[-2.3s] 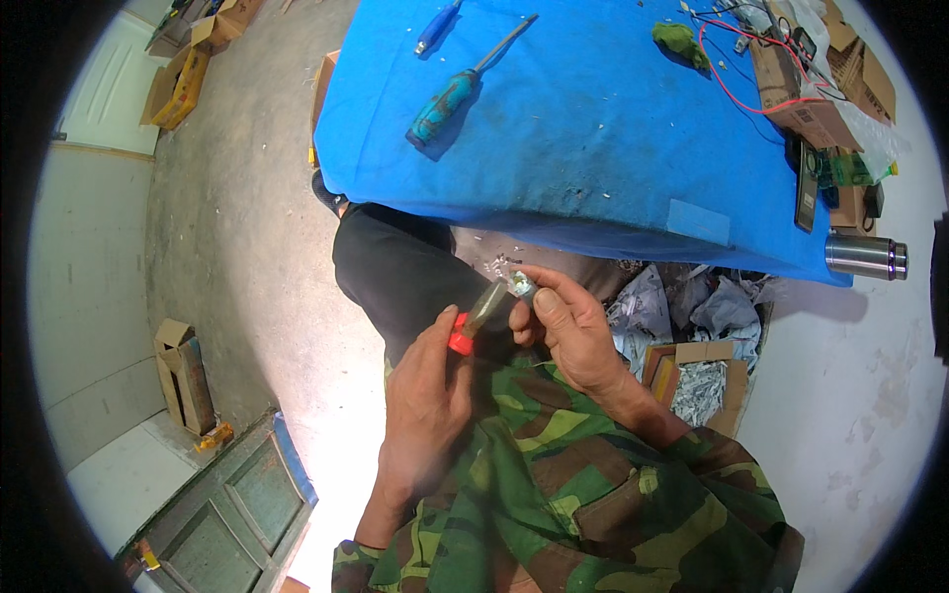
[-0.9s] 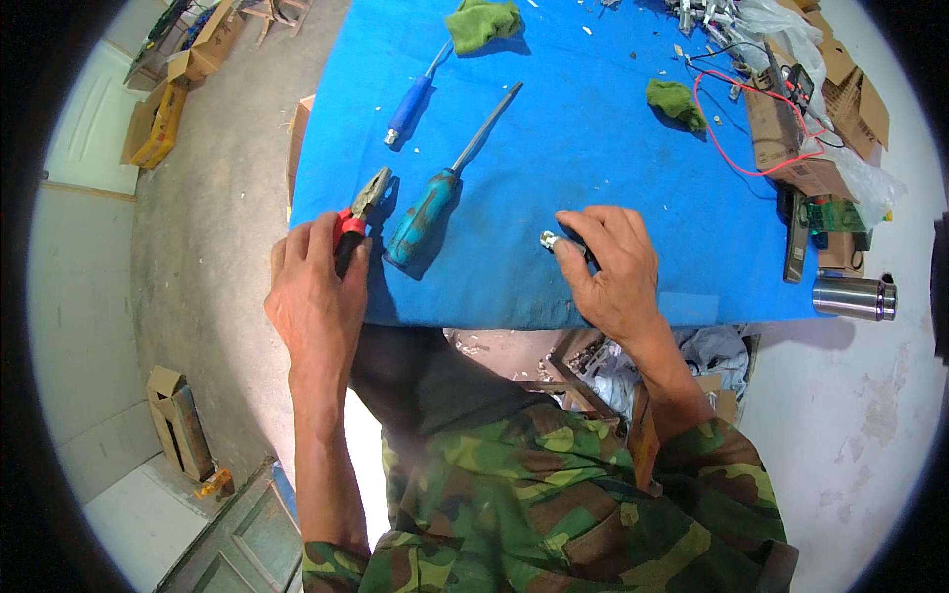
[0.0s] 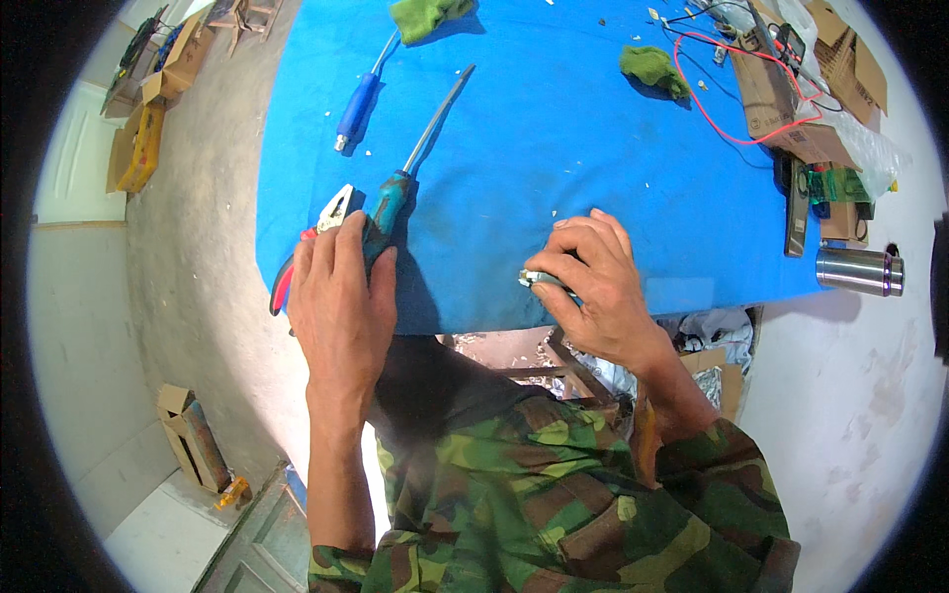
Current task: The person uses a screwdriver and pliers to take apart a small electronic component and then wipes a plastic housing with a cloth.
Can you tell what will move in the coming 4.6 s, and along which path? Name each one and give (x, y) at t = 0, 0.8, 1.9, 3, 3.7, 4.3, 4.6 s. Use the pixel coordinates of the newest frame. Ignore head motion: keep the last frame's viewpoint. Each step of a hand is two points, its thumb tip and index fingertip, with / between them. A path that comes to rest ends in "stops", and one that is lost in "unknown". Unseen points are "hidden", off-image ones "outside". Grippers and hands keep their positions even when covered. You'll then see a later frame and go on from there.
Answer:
teal-handled screwdriver: (397, 187) (414, 437) (509, 418) (493, 360) (541, 318) (592, 270) (584, 251)
small gray metal component: (535, 277) (533, 276) (530, 277) (528, 275) hidden hidden (542, 389)
left hand: (387, 256)/(359, 217) (340, 533)/(263, 437) (469, 473)/(374, 425) (540, 348)/(500, 320) (601, 353)/(553, 320) (350, 296)/(282, 256) (332, 278)/(281, 242)
right hand: (541, 288)/(540, 270) (538, 286)/(539, 268) (535, 288)/(536, 272) (534, 286)/(535, 269) (482, 393)/(497, 279) (460, 319)/(520, 320) (453, 296)/(513, 303)

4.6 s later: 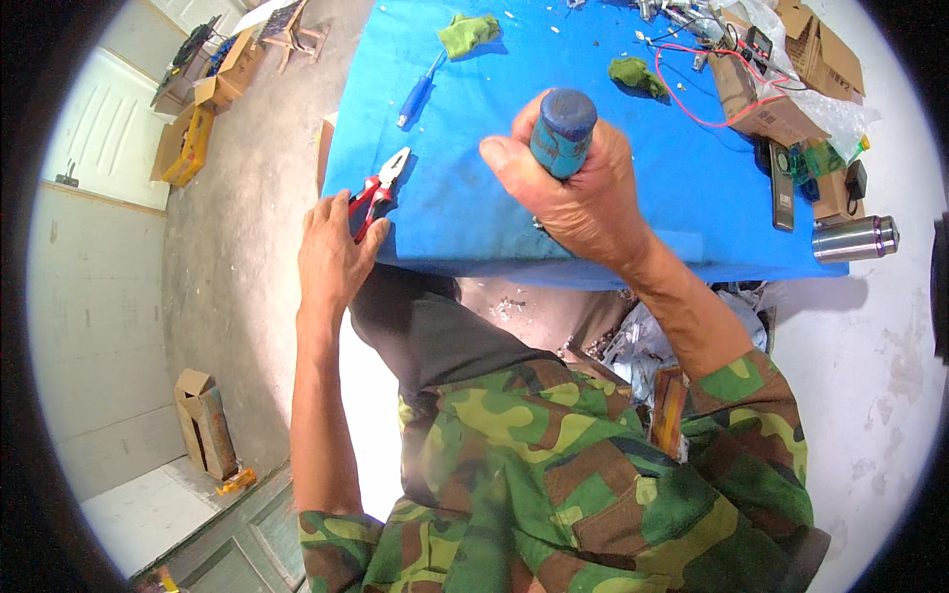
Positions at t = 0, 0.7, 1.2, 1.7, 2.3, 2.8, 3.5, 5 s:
red-handled pliers: (377, 190) (474, 154) (531, 167) hidden hidden (246, 117) (321, 134) (663, 87)
teal-handled screwdriver: (560, 142) (538, 148) (535, 170) (522, 151) (545, 135) (556, 139) (569, 143) (557, 174)
left hand: (383, 224)/(345, 194) (440, 234)/(397, 116) (473, 230)/(432, 122) unknown
right hand: (483, 150)/(516, 155) (469, 162)/(490, 146) (464, 168)/(488, 148) (453, 171)/(490, 163) (482, 149)/(510, 147) (493, 151)/(513, 143) (501, 153)/(524, 147) (493, 191)/(526, 183)

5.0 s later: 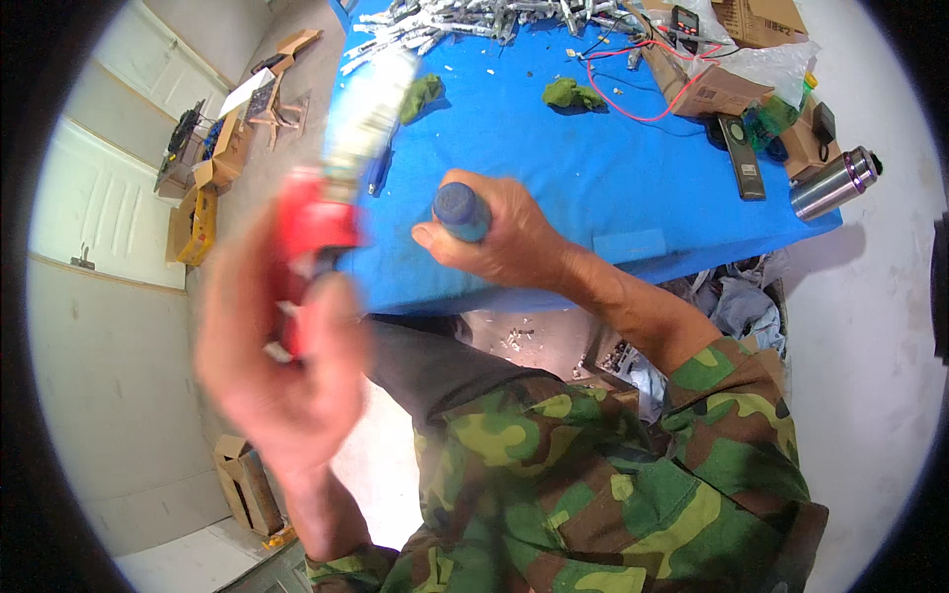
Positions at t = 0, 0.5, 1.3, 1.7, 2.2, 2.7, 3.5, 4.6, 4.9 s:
red-handled pliers: (320, 211) (247, 260) (319, 258) (329, 263) (311, 241) (354, 194) (305, 262) (376, 267) (378, 263)
teal-handled screwdriver: (466, 216) (468, 219) (501, 173) (503, 173) (482, 183) (478, 202) (625, 163) (564, 185) (591, 189)
small gray metal component: hidden hidden (494, 246) (494, 246) (494, 246) (494, 246) (494, 246) (494, 246) (468, 174)
left hand: (289, 283)/(251, 212) (257, 318)/(213, 239) (321, 289)/(300, 254) (331, 290)/(315, 258) (311, 283)/(281, 231) (324, 262)/(276, 183) (303, 286)/(301, 268) (381, 283)/(357, 262) (381, 283)/(358, 261)
right hand: (416, 244)/(443, 231) (419, 236)/(448, 225) (445, 186)/(469, 189) (447, 187)/(470, 191) (427, 208)/(457, 204) (418, 226)/(442, 214) (621, 104)/(616, 121) (554, 199)/(553, 169) (514, 200)/(509, 176)

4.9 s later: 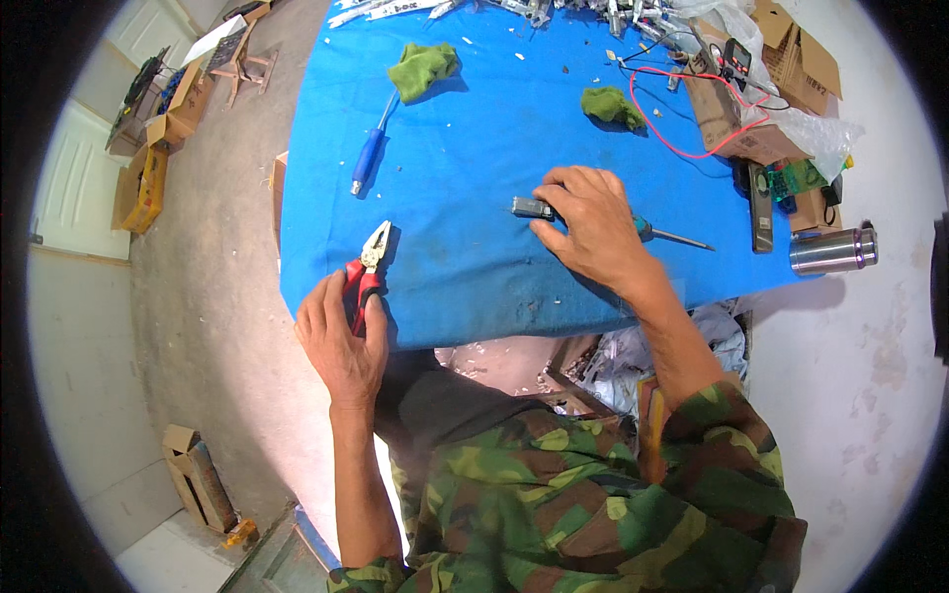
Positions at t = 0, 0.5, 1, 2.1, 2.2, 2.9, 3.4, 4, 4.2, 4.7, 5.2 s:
small gray metal component: (531, 208) (513, 304) (477, 427) (455, 449) (456, 449) (433, 439) (424, 430) (427, 413) (453, 414) (483, 433) (479, 435)
tiny metal end piece: hidden hidden hidden (488, 408) (489, 408) (488, 412) (502, 385) hidden hidden hidden hidden
left hand: (368, 303)/(341, 274) (393, 310)/(358, 271) (467, 411)/(464, 387) (455, 436)/(440, 428) (455, 435)/(439, 427) (428, 430)/(419, 413) (410, 423)/(411, 406) (411, 414)/(410, 397) (437, 416)/(432, 401) (479, 452)/(459, 425) (481, 447)/(461, 425)
right hand: (544, 224)/(545, 195) (523, 306)/(525, 276) (508, 405)/(502, 380) (498, 402)/(482, 385) (497, 403)/(481, 385) (493, 408)/(481, 387) (512, 383)/(505, 365) (624, 358)/(630, 350) (583, 364)/(582, 356) (501, 414)/(480, 399) (499, 414)/(474, 401)

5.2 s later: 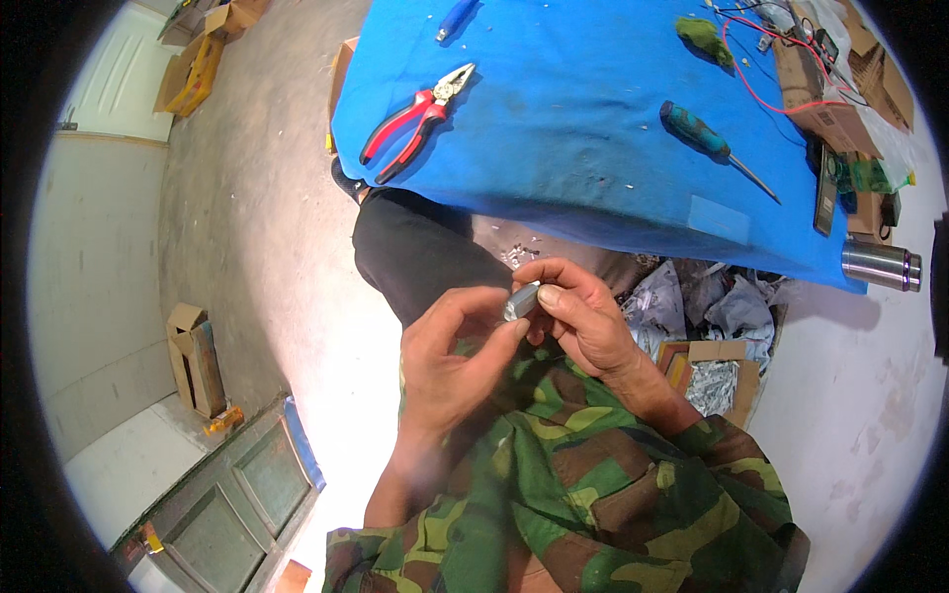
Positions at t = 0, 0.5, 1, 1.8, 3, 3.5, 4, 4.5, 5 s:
small gray metal component: (522, 301) (515, 304) (511, 305) (510, 304) (503, 313) (508, 314) (505, 315) (498, 314) (498, 310)
left hand: (514, 328)/(498, 296) (499, 324)/(492, 304) (498, 324)/(493, 308) (481, 314)/(481, 306) (479, 319)/(478, 312) (480, 320)/(482, 313) (475, 320)/(479, 311) (478, 322)/(475, 316) (473, 314)/(470, 309)
right hand: (545, 292)/(518, 274) (534, 301)/(508, 294) (533, 300)/(505, 294) (512, 314)/(502, 289) (502, 329)/(493, 301) (505, 326)/(498, 300) (504, 328)/(495, 301) (496, 322)/(492, 300) (495, 316)/(491, 294)

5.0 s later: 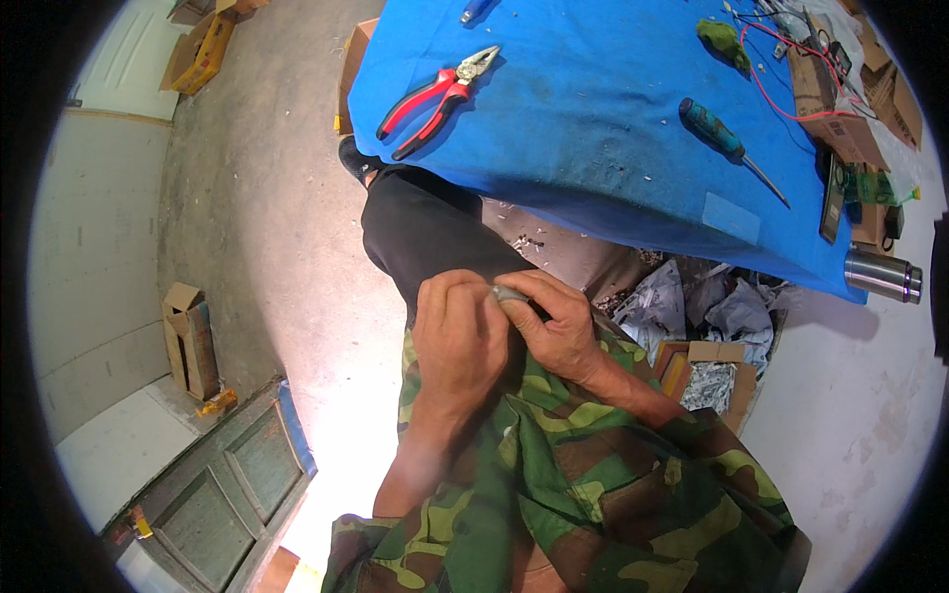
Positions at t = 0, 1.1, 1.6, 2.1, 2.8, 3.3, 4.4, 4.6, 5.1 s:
left hand: (484, 298)/(482, 292) (490, 296)/(486, 272) (491, 292)/(491, 279) (485, 297)/(485, 285) (483, 297)/(481, 284) (493, 288)/(488, 286) (435, 298)/(439, 281) (484, 303)/(489, 284) (490, 306)/(494, 283)

